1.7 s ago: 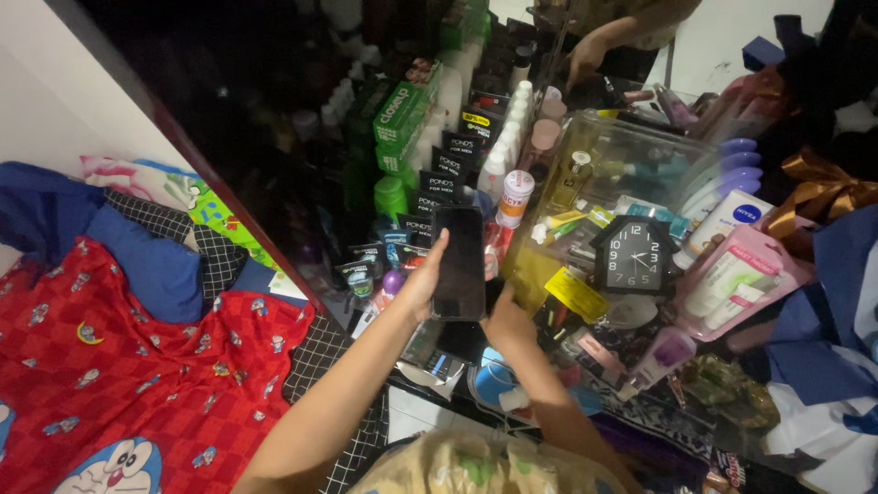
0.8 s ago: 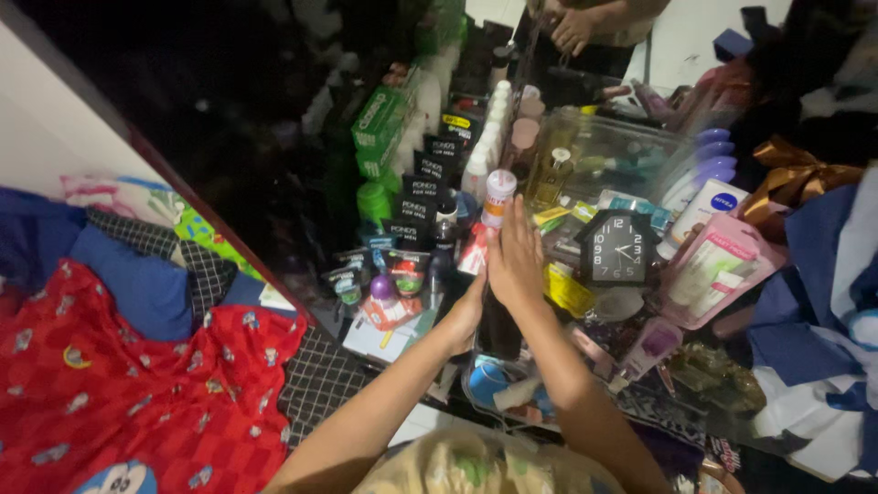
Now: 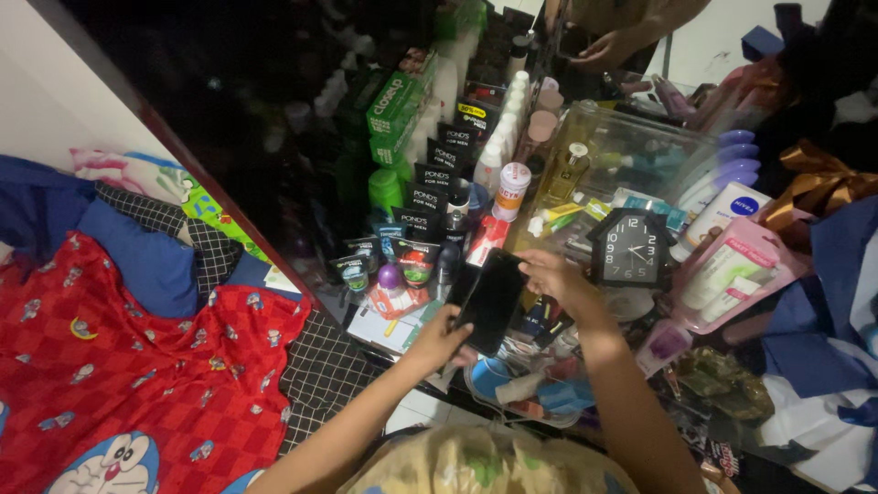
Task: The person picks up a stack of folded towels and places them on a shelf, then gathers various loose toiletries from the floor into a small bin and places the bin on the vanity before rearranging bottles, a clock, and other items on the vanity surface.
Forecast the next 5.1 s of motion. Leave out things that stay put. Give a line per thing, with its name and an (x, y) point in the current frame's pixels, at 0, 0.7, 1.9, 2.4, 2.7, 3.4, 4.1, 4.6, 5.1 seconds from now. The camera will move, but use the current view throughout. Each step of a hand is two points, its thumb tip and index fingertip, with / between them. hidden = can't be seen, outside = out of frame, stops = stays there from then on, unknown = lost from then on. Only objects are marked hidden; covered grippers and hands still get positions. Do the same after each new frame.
black smartphone: (490, 302) (470, 306) hidden hidden hidden (450, 327) stops
black alarm clock: (631, 250) (631, 250) (619, 249) (626, 249) (621, 235) (532, 244) (535, 253) (533, 253) (542, 247)
left hand: (472, 325)/(467, 314) (472, 358)/(437, 302) (566, 256)/(558, 229) (594, 260)/(583, 227) (581, 249)/(578, 205) (496, 256)/(494, 212) (504, 259)/(506, 219) (498, 257)/(504, 216) (506, 256)/(506, 210)
right hand: (520, 267)/(509, 261) (483, 282)/(492, 268) (638, 240)/(668, 224) (641, 254)/(661, 241) (633, 246)/(655, 229) (548, 261)/(568, 233) (552, 271)/(572, 248) (548, 274)/(570, 251) (596, 239)/(598, 210)

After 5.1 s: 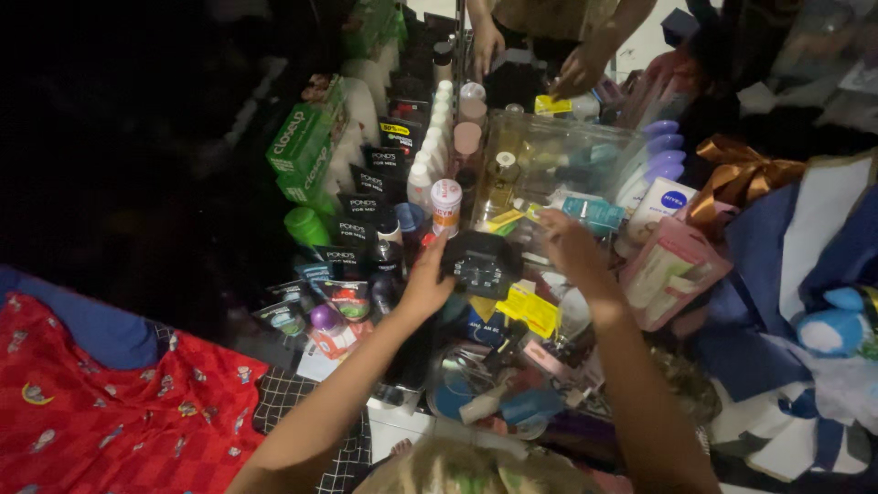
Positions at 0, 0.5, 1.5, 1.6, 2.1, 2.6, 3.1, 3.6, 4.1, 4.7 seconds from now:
small yellow sachet: (505, 218) (504, 222) (494, 203) stops
small green roll-on bottle: hidden hidden (512, 230) (512, 230) (507, 230) (518, 208) (511, 207) (502, 213) stops
left hand: (450, 277)/(443, 229) (453, 244)/(454, 211) (470, 232)/(476, 214) (469, 231)/(475, 214) (470, 230)/(475, 216) (464, 223)/(469, 214) (475, 200)/(481, 198) (465, 202)/(473, 201) (459, 206)/(470, 207) (459, 208)/(471, 210)
right hand: (539, 243)/(537, 214) (528, 220)/(529, 212) (511, 203)/(511, 192) (519, 213)/(512, 202) (520, 240)/(501, 224) (517, 222)/(523, 205) (512, 219)/(515, 208) (530, 222)/(538, 219) (530, 217)/(542, 209) (525, 199)/(535, 192)

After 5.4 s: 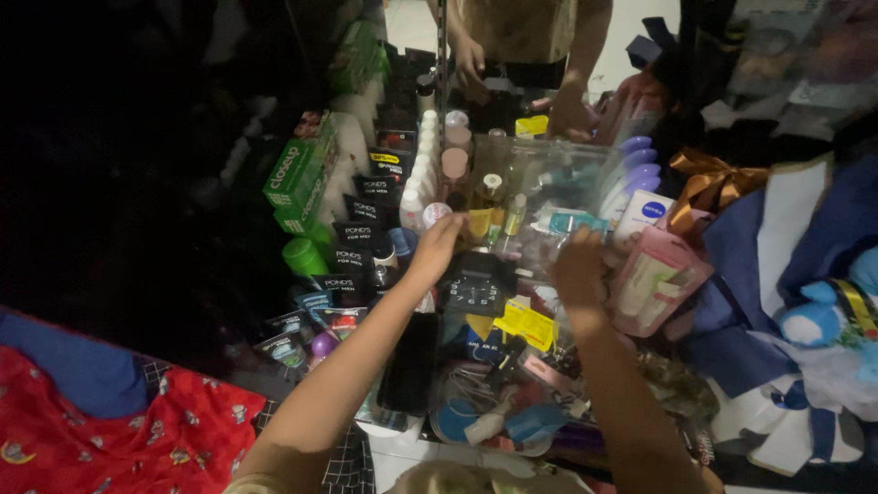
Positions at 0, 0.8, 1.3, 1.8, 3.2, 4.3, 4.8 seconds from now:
clear plastic bottle: hidden (536, 210) (543, 281) (535, 274) (492, 229) stops
left hand: (457, 220)/(467, 219) (524, 229)/(545, 217) (530, 245)/(568, 259) (524, 246)/(545, 253) (432, 222)/(439, 212) (449, 220)/(459, 212) (442, 220)/(453, 211)
right hand: (544, 245)/(576, 235) (528, 235)/(545, 200) (600, 168)/(588, 169) (529, 236)/(552, 227) (492, 217)/(494, 212) (509, 218)/(508, 209) (504, 219)/(502, 213)

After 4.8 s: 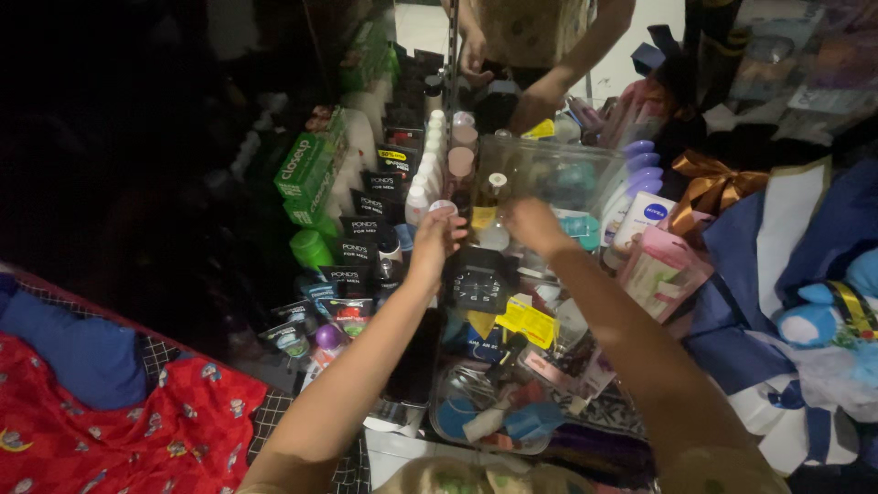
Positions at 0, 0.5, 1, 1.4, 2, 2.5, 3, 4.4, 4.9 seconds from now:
teal sunscreen pouch: hidden (546, 236) (543, 238) (540, 240) (537, 244) (542, 238) (519, 234) (515, 228) (515, 228)
left hand: (442, 220)/(453, 211) (441, 220)/(450, 212) (436, 223)/(448, 214) (436, 224)/(448, 215) (440, 218)/(452, 212) (446, 217)/(464, 215) (435, 214)/(452, 211) (435, 204)/(451, 201) (442, 210)/(460, 206)
right hand: (504, 221)/(502, 214) (537, 210)/(539, 207) (534, 250)/(537, 239) (513, 226)/(514, 219) (543, 237)/(549, 235) (552, 258)/(555, 254) (528, 227)/(522, 211) (605, 365)/(598, 344) (570, 353)/(559, 321)

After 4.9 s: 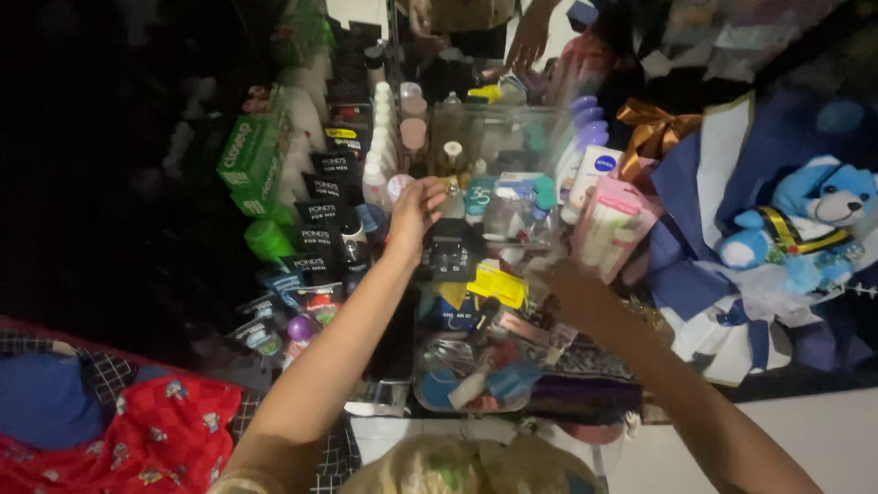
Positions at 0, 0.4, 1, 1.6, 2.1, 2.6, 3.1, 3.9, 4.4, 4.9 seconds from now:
yellow medicine packet: (498, 285) (498, 285) (498, 285) (498, 285) (498, 285) (498, 285) (500, 273) (514, 222) (507, 238) (495, 257)
clear rounded plastic bottle: (539, 279) (541, 279) (524, 195) (514, 208) (515, 197) stops
left hand: (417, 186)/(434, 181) (411, 187)/(427, 182) (416, 181)/(434, 177) (421, 181)/(436, 178) (424, 181)/(440, 178) (434, 189)/(449, 181) (441, 193)/(455, 187) (509, 220)/(502, 207) (475, 220)/(490, 226) (479, 244)/(484, 251)
right hand: (556, 311)/(542, 281) (541, 288)/(523, 267) (534, 200)/(522, 176) (521, 194)/(513, 172) (524, 197)/(519, 171) (521, 305)/(516, 270) (520, 286)/(529, 279) (518, 223)/(520, 216) (534, 228)/(514, 235) (508, 251)/(509, 254)

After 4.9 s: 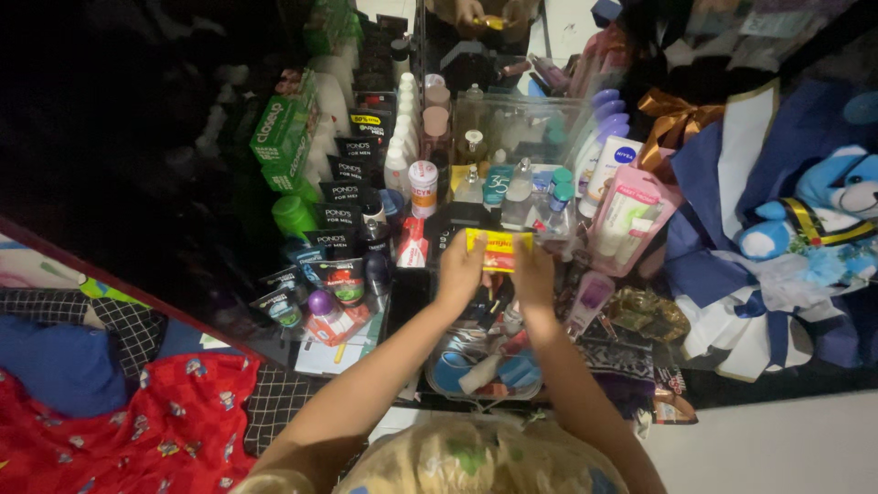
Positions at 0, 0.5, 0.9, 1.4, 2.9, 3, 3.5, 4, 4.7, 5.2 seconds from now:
yellow medicine packet: (499, 250) (511, 258) (558, 194) (521, 213) stops
small dark cosmetic bottle: hidden hidden hidden hidden (495, 290) (496, 298) (512, 279) (556, 203) (549, 162) (543, 175)
left hand: (483, 236)/(488, 244) (486, 239)/(495, 246) (444, 198)/(459, 198) (451, 204)/(460, 202) (497, 303)/(495, 286) (499, 314)/(492, 289) (512, 295)/(506, 277) (526, 239)/(531, 248) (496, 273)/(500, 274) (505, 271)/(510, 270)
right hand: (512, 244)/(513, 247) (520, 267)/(520, 268) (570, 201)/(568, 206) (530, 209)/(541, 197) (571, 204)/(576, 197) (570, 206)/(575, 200) (542, 271)/(527, 242) (542, 217)/(551, 208) (547, 181)/(549, 166) (568, 221)/(555, 200)

